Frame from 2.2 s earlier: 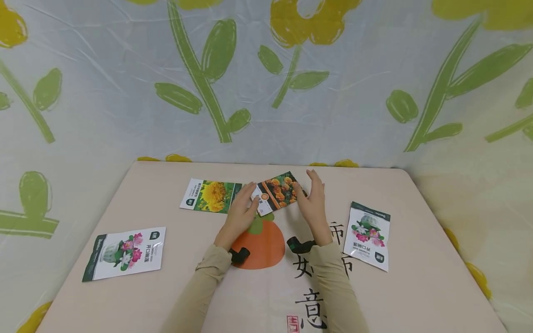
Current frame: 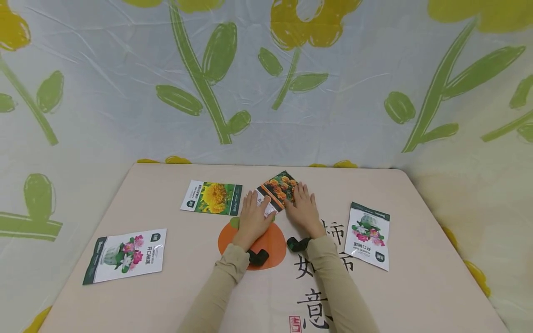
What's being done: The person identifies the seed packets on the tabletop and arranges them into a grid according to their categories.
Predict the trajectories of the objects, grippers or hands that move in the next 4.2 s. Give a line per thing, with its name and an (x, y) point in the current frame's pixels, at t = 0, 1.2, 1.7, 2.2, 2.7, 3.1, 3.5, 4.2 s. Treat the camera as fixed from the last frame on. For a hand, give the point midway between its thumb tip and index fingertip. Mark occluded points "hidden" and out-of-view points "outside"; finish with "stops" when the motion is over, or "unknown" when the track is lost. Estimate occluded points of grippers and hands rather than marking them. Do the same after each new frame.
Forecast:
orange marigold seed packet: (275, 194) (281, 194) (282, 194) (282, 194) (282, 194) (282, 194) stops
left hand: (280, 205) (291, 208) stops

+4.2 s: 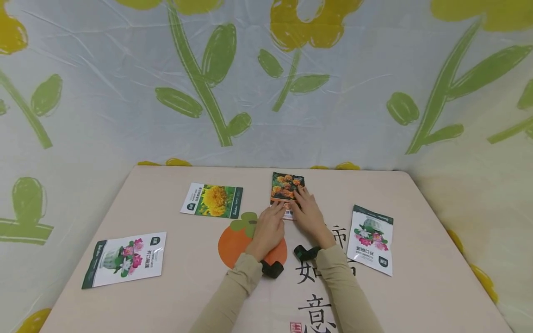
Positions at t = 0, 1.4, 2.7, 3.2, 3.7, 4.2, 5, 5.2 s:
yellow flower seed packet: (212, 201) (212, 201) (212, 201) (213, 201) (213, 201) (214, 201) (219, 205) (223, 206)
left hand: (293, 212) (293, 212) (246, 189) (225, 191) (230, 197) (230, 198) (236, 203) (240, 205)
right hand: (301, 196) (300, 198) (302, 195) (294, 201) stops

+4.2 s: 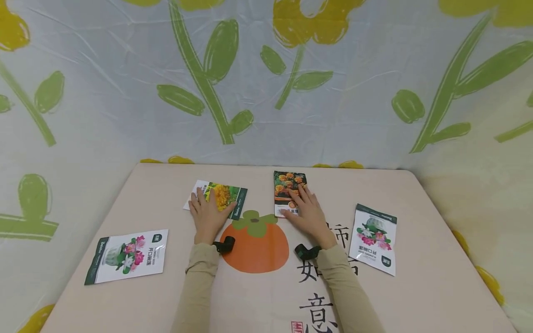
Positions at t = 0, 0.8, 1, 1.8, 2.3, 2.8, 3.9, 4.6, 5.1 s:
yellow flower seed packet: (216, 199) (221, 203) (224, 204) (236, 212) (233, 214) (233, 214) (236, 211) (240, 205) (242, 202)
left hand: (232, 196) (238, 201) (242, 203) (251, 212) (248, 218) (250, 213) (255, 217) (259, 213) (261, 211)

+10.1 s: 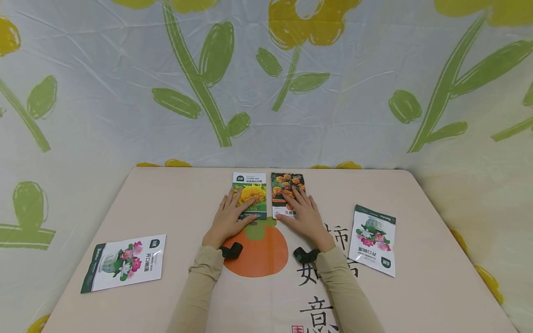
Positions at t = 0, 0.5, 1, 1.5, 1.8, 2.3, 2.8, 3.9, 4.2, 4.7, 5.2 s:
white seed packet with pink lotus: (125, 262) (125, 262) (125, 262) (125, 262) (125, 262) (125, 262) (124, 263) (131, 263) (135, 263) (144, 265) (155, 265)
left hand: (264, 207) (264, 207) (260, 201) (239, 205) (214, 211) (173, 233) (143, 248) (147, 254) (149, 255) (154, 261) (160, 264)

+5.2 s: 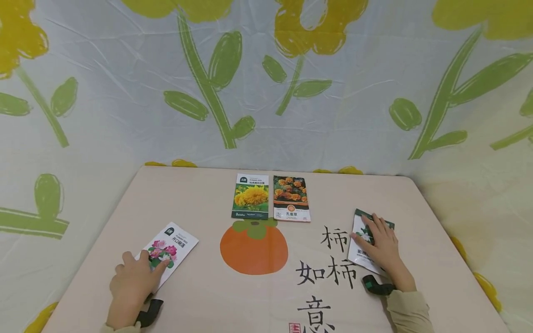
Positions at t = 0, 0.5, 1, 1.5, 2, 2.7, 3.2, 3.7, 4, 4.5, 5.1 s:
white seed packet with pink lotus: (160, 259) (160, 258) (160, 258) (163, 257) (165, 256) (165, 255) (166, 254) (167, 253) (170, 254) (174, 254) (180, 253)
left hand: (165, 257) (165, 253) (174, 259) (179, 258) (185, 257) (187, 257) (188, 256) (190, 254) (192, 254) (197, 255) (203, 254)

